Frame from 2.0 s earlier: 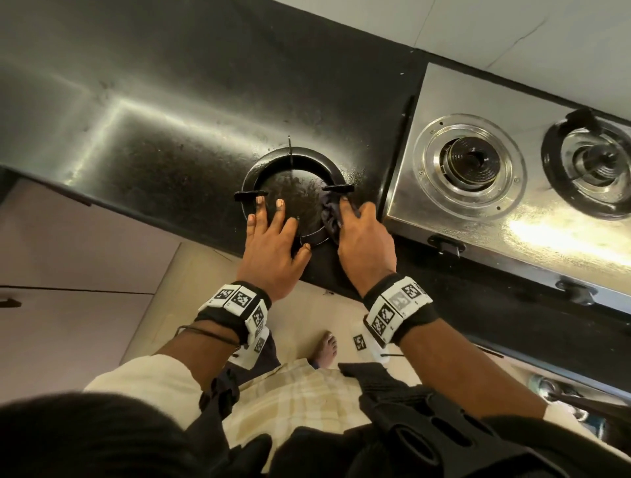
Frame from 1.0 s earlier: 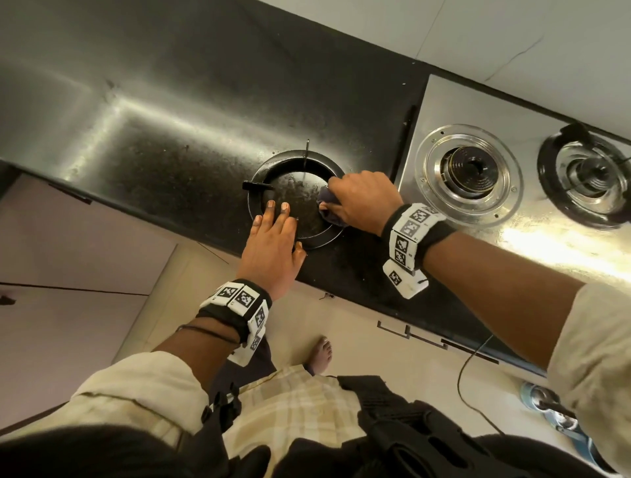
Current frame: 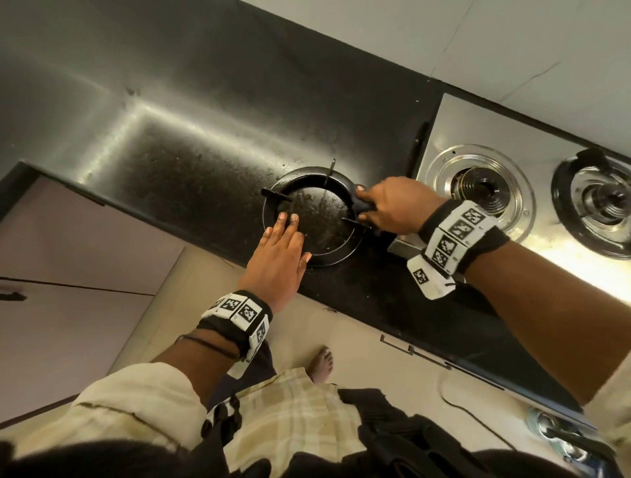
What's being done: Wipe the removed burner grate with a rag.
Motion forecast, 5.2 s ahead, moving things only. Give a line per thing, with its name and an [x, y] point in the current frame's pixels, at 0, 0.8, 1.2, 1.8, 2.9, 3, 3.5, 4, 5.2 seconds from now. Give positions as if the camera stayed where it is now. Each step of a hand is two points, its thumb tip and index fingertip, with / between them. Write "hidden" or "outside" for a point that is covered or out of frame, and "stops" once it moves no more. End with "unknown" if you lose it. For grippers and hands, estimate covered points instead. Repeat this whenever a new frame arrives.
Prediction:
black round burner grate: [314, 217] [311, 226] [313, 217] [320, 217] [319, 216] [320, 216] [319, 212] [313, 202] [494, 201]
dark purple-grey rag: [361, 201] [280, 191] [306, 179] [328, 201] [403, 235] [398, 251] [365, 265] [372, 259] [558, 250]
left hand: [307, 253]/[299, 235] [307, 254]/[301, 237] [310, 252]/[305, 234] [313, 254]/[307, 238] [315, 255]/[305, 233] [315, 257]/[306, 234] [301, 222]/[290, 204] [267, 181]/[269, 180] [447, 185]/[447, 186]
right hand: [363, 213]/[367, 207] [277, 181]/[263, 187] [306, 166]/[314, 169] [319, 195]/[313, 196] [409, 209]/[418, 205] [393, 223]/[398, 203] [356, 210]/[363, 214] [362, 205]/[364, 212] [567, 197]/[558, 192]

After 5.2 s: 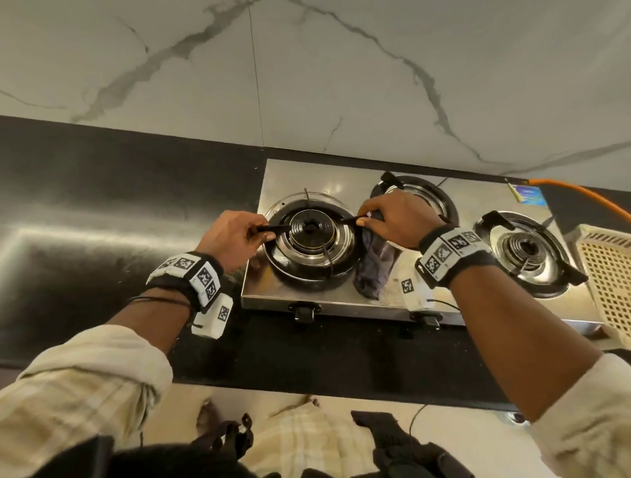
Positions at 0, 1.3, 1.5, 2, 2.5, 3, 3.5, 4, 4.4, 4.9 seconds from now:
black round burner grate: [312, 238] [316, 185] [313, 184] [310, 184] [330, 183] [336, 196] [332, 196] [311, 192] [303, 207] [310, 232]
dark purple-grey rag: [375, 261] [368, 218] [364, 218] [348, 223] [359, 222] [386, 237] [364, 230] [355, 229] [344, 254] [359, 286]
left hand: [269, 236]/[269, 236] [288, 153]/[283, 166] [283, 153]/[279, 167] [298, 161]/[287, 178] [318, 183]/[300, 181] [312, 216]/[314, 206] [314, 206]/[319, 194] [279, 177]/[277, 187] [268, 193]/[268, 203] [272, 235]/[272, 236]
right hand: [360, 219]/[359, 215] [369, 169]/[369, 180] [361, 170]/[366, 180] [321, 189]/[326, 160] [339, 177]/[339, 175] [363, 201]/[363, 190] [352, 180]/[358, 180] [350, 175]/[353, 182] [339, 198]/[343, 207] [364, 251]/[365, 251]

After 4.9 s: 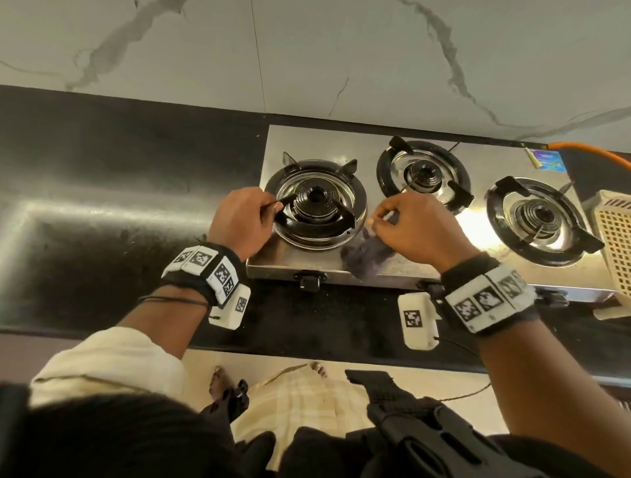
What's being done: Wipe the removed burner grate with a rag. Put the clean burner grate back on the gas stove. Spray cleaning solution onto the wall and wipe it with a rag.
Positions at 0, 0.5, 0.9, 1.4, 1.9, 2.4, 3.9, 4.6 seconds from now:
black round burner grate: [315, 203] [316, 203] [317, 202] [315, 203] [307, 187] stops
dark purple-grey rag: [366, 254] [381, 280] [365, 278] [369, 270] [382, 253] [378, 247] outside outside
left hand: [276, 203]/[276, 205] [279, 214]/[279, 216] [280, 217]/[279, 216] [286, 218]/[280, 212] [389, 260]/[383, 241] [380, 246]/[376, 224] outside outside
right hand: [371, 217]/[371, 218] [379, 235]/[379, 234] [347, 219]/[352, 225] [359, 220]/[365, 229] [388, 213]/[386, 213] [393, 236]/[401, 223] outside outside

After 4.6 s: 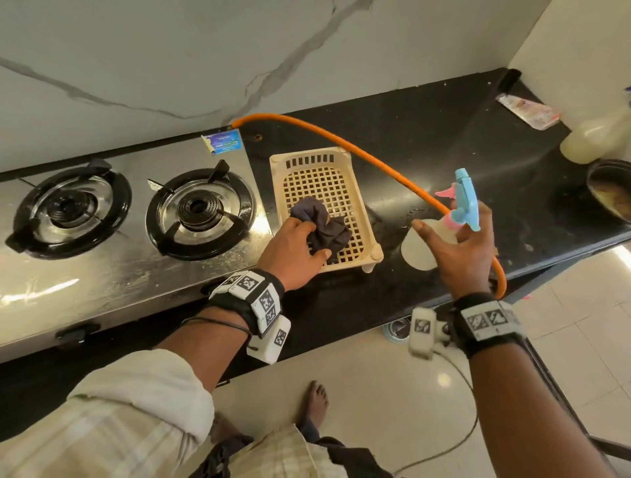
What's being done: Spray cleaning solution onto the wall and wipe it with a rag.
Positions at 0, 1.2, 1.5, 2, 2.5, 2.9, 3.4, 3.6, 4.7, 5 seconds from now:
translucent spray bottle with blue and pink trigger: [439, 235] [144, 119] outside outside outside outside outside outside outside [57, 156]
left hand: [329, 251]/[315, 227] outside outside outside outside outside outside outside outside outside
right hand: [420, 221]/[457, 202] outside outside outside outside outside outside outside outside outside

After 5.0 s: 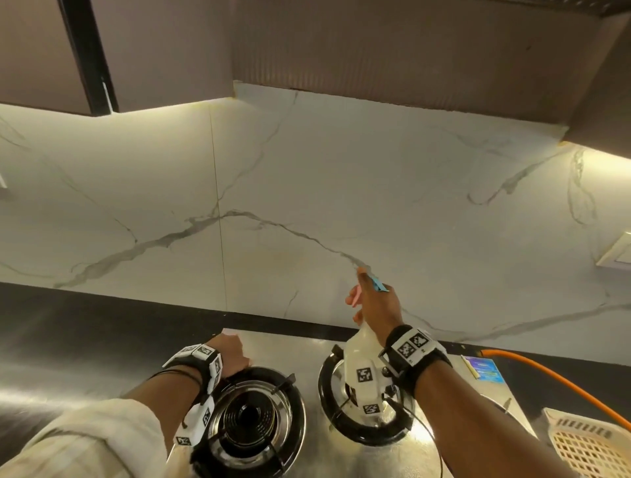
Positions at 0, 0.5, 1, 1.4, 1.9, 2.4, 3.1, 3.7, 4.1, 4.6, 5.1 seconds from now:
translucent spray bottle with blue and pink trigger: [364, 337] [475, 368] [382, 360] [346, 357] [468, 352] [515, 282] [339, 261] [385, 340] [399, 376] [534, 451] outside
left hand: [249, 356]/[236, 357] [250, 351]/[239, 354] [251, 361]/[237, 358] [254, 353]/[238, 350] [254, 355]/[240, 353] [252, 347]/[243, 346] [251, 350]/[241, 342] [250, 352]/[239, 353] [252, 360]/[239, 356] [487, 459]/[464, 384] outside
right hand: [361, 269]/[352, 292] [484, 311]/[468, 341] [364, 293]/[362, 319] [318, 296]/[323, 318] [482, 284]/[468, 310] [584, 218]/[544, 235] [342, 182]/[333, 204] [377, 271]/[372, 295] [404, 302]/[397, 324] [539, 356]/[508, 379] outside

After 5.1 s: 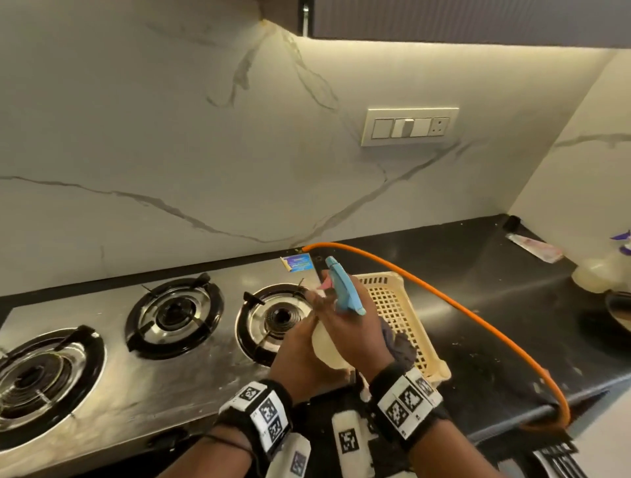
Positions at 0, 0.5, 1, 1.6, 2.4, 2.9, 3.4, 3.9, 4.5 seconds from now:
dark purple-grey rag: [399, 347] [399, 347] [398, 347] [389, 333] [253, 282] outside outside [74, 44] outside
translucent spray bottle with blue and pink trigger: [335, 325] [446, 335] [500, 353] [498, 360] hidden hidden hidden hidden hidden
left hand: [354, 372]/[340, 314] [442, 380]/[417, 311] [406, 361]/[389, 320] [385, 335]/[386, 322] [255, 291]/[253, 278] outside outside outside [1, 201]/outside
right hand: [312, 293]/[322, 287] [445, 301]/[451, 304] [498, 321]/[501, 326] [497, 407]/[518, 408] [257, 293]/[246, 265] outside [6, 74]/outside [82, 49]/[79, 28] outside

